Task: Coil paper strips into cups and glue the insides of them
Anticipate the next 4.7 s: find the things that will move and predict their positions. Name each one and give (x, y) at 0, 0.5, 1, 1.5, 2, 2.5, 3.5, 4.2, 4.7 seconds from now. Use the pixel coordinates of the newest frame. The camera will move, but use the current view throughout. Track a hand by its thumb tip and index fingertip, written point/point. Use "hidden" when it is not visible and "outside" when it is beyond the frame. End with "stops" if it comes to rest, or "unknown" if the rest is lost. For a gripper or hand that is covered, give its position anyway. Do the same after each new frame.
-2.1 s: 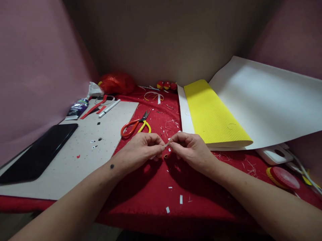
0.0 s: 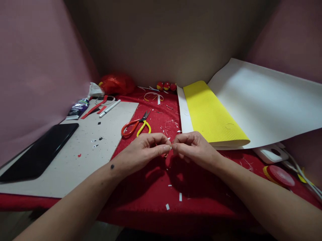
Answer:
small yellow paper coil: (166, 155) (166, 155) (165, 154) (168, 148) (167, 149) stops
left hand: (172, 147)/(173, 152) (160, 142)/(157, 145) (163, 142)/(159, 146) (166, 149)/(161, 155) (168, 148)/(161, 156) (166, 149)/(162, 157) stops
right hand: (173, 147)/(178, 156) (170, 157)/(165, 158) (168, 155)/(166, 156) (171, 149)/(168, 145) (170, 150)/(168, 146) (169, 151)/(168, 146) (169, 152)/(168, 147) (170, 151)/(169, 148) (166, 154)/(169, 151)

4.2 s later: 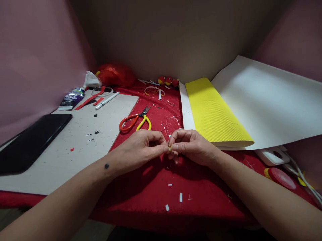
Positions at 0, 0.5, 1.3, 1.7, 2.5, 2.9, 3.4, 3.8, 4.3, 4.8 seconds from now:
right hand: (173, 149)/(172, 146) (169, 152)/(172, 149) (171, 153)/(172, 151) (170, 152)/(172, 150) (168, 153)/(170, 152) (169, 153)/(168, 152) (170, 153)/(169, 153) (170, 154)/(170, 152) (170, 153)/(170, 152) (173, 150)/(172, 150)

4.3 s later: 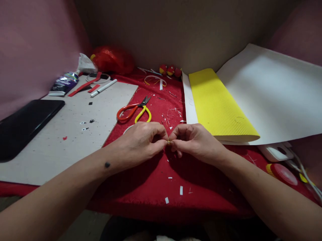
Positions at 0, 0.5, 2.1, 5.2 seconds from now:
red and yellow scissors: (135, 110) (135, 110) (138, 180) hidden
small yellow paper coil: (169, 142) (169, 139) (171, 143) (162, 156)
left hand: (164, 141)/(163, 145) (166, 137)/(164, 145) (122, 210)/(128, 197) unknown
right hand: (171, 145)/(171, 144) (174, 142)/(173, 142) (174, 145)/(174, 145) (163, 158)/(167, 152)

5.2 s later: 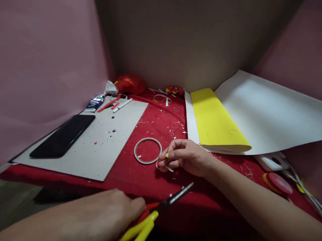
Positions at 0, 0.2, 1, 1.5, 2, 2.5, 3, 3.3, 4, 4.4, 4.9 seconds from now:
red and yellow scissors: hidden (144, 137) (146, 122) stops
thin white tape roll: (148, 151) (148, 151) (151, 153) (152, 141) (158, 136) (135, 102) (130, 109) (134, 110) stops
small yellow paper coil: (167, 156) (167, 156) (171, 154) (179, 142) (176, 145) (172, 150) (170, 152) (173, 146) (177, 142) stops
right hand: (168, 157)/(171, 154) (169, 158)/(171, 155) (173, 155)/(176, 153) (181, 143)/(182, 141) (180, 146)/(180, 145) (176, 152)/(177, 150) (172, 152)/(173, 151) (176, 146)/(177, 146) (179, 144)/(179, 141) stops

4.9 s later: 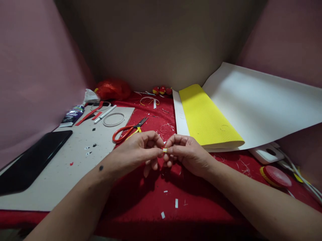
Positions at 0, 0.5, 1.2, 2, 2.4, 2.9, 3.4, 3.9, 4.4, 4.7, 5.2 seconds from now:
left hand: (166, 152)/(165, 149) (167, 156)/(165, 152) (167, 155)/(166, 153) (165, 156)/(165, 155) (167, 154)/(163, 161) (166, 157)/(162, 160) (165, 158)/(162, 161) (164, 152)/(163, 151) (165, 150)/(164, 158) (167, 149)/(164, 158) (165, 145)/(161, 150)
right hand: (167, 152)/(168, 149) (166, 153)/(168, 150) (168, 156)/(169, 150) (167, 159)/(168, 155) (166, 158)/(167, 154) (165, 158)/(167, 156) (166, 158)/(167, 155) (167, 156)/(167, 151) stops

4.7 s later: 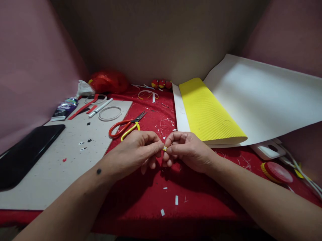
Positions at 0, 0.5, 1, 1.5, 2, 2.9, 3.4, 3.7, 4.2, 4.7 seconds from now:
left hand: (168, 145)/(164, 155) (165, 140)/(161, 146) (163, 145)/(163, 150) (162, 146)/(162, 152) (162, 148)/(162, 153) (161, 145)/(163, 152) (162, 145)/(164, 152) (166, 148)/(168, 149) (165, 146)/(165, 148) (163, 146)/(163, 149)
right hand: (166, 152)/(167, 147) (166, 150)/(168, 147) (166, 148)/(168, 146) (165, 149)/(167, 147) (165, 150)/(168, 148) (165, 150)/(168, 148) (165, 150)/(168, 148) (165, 149)/(167, 146) stops

